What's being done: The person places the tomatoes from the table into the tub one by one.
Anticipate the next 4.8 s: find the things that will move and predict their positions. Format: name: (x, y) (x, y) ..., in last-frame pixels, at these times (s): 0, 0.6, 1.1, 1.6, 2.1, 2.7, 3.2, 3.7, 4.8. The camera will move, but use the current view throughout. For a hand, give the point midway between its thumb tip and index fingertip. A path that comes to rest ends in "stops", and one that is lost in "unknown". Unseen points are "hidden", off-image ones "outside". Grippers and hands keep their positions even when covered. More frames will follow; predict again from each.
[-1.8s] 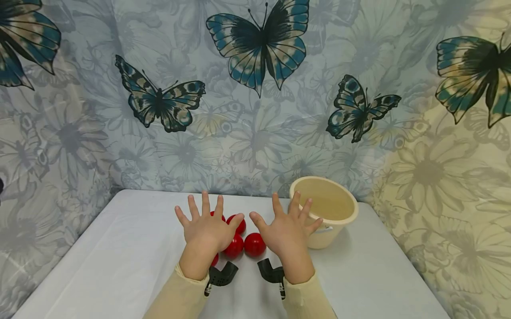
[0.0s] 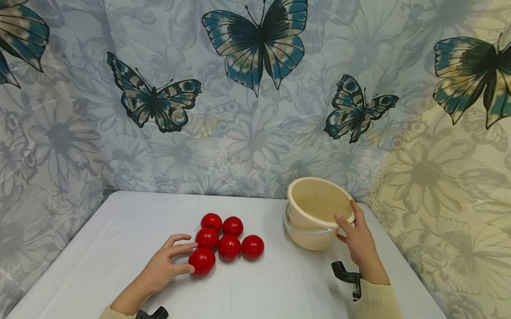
red tomato: (202, 261) (202, 261) (204, 262) (203, 262) (203, 262) (199, 240) (213, 213) (248, 198) (282, 195)
cream plastic tub: (319, 213) (318, 214) (316, 216) (315, 216) (310, 218) stops
left hand: (204, 257) (206, 263) (210, 268) (210, 267) (208, 264) (202, 237) (215, 208) (251, 192) (288, 190)
right hand: (353, 206) (354, 207) (348, 207) (347, 208) (344, 210) stops

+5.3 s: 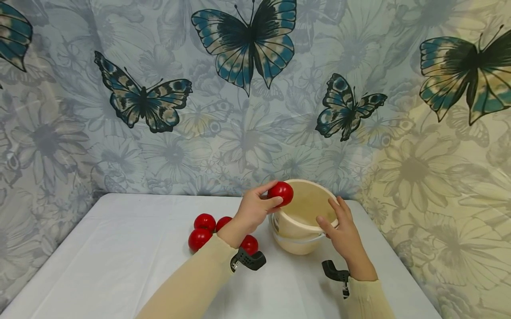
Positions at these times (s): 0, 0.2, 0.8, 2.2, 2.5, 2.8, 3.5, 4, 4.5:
red tomato: (280, 194) (290, 206) hidden hidden hidden hidden hidden hidden hidden
left hand: (288, 190) (288, 191) (284, 194) (191, 225) (191, 235) (194, 240) (199, 241) (204, 239) (206, 237)

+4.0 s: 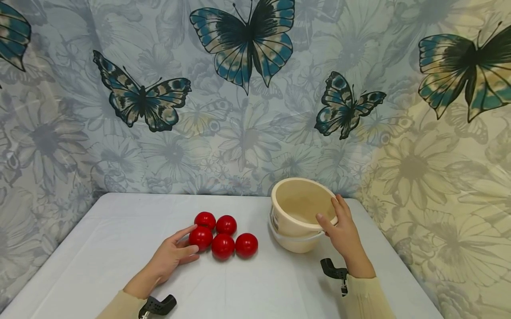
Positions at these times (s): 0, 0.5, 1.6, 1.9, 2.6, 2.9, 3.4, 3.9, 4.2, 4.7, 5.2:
red tomato: (200, 238) (201, 238) (199, 240) (197, 240) (189, 234) (190, 228) (205, 218) (228, 207) (247, 202) (269, 194) (279, 196)
left hand: (204, 238) (206, 235) (205, 236) (202, 235) (190, 227) (191, 221) (205, 209) (230, 199) (250, 195) (274, 187) (286, 191)

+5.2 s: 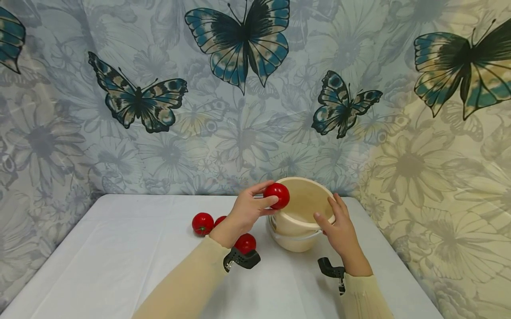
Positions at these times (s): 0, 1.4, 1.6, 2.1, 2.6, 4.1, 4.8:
red tomato: (276, 196) (294, 210) (300, 220) stops
left hand: (284, 190) (286, 191) (286, 192) (283, 192) (264, 207) (176, 232) (193, 225)

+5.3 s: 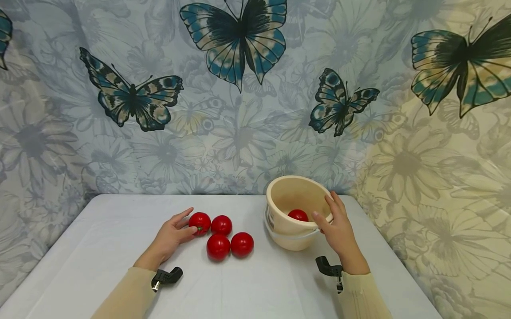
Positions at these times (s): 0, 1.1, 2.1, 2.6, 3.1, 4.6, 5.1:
red tomato: (200, 223) (195, 224) (195, 225) (195, 224) (192, 221) (265, 189) (275, 190)
left hand: (201, 219) (201, 220) (199, 220) (200, 219) (195, 215) (269, 180) (281, 181)

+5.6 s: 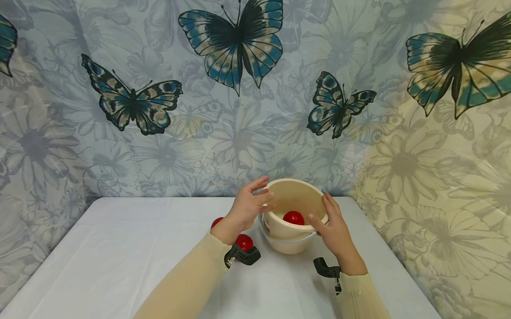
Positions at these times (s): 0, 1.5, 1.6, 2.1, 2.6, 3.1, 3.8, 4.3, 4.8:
red tomato: (218, 249) (218, 249) (218, 249) (218, 249) (218, 249) (218, 249) (218, 250) (211, 247) (202, 238)
left hand: (278, 185) (201, 232) (196, 237) (202, 247) (211, 247) (224, 247) (226, 248) (217, 243) (206, 234)

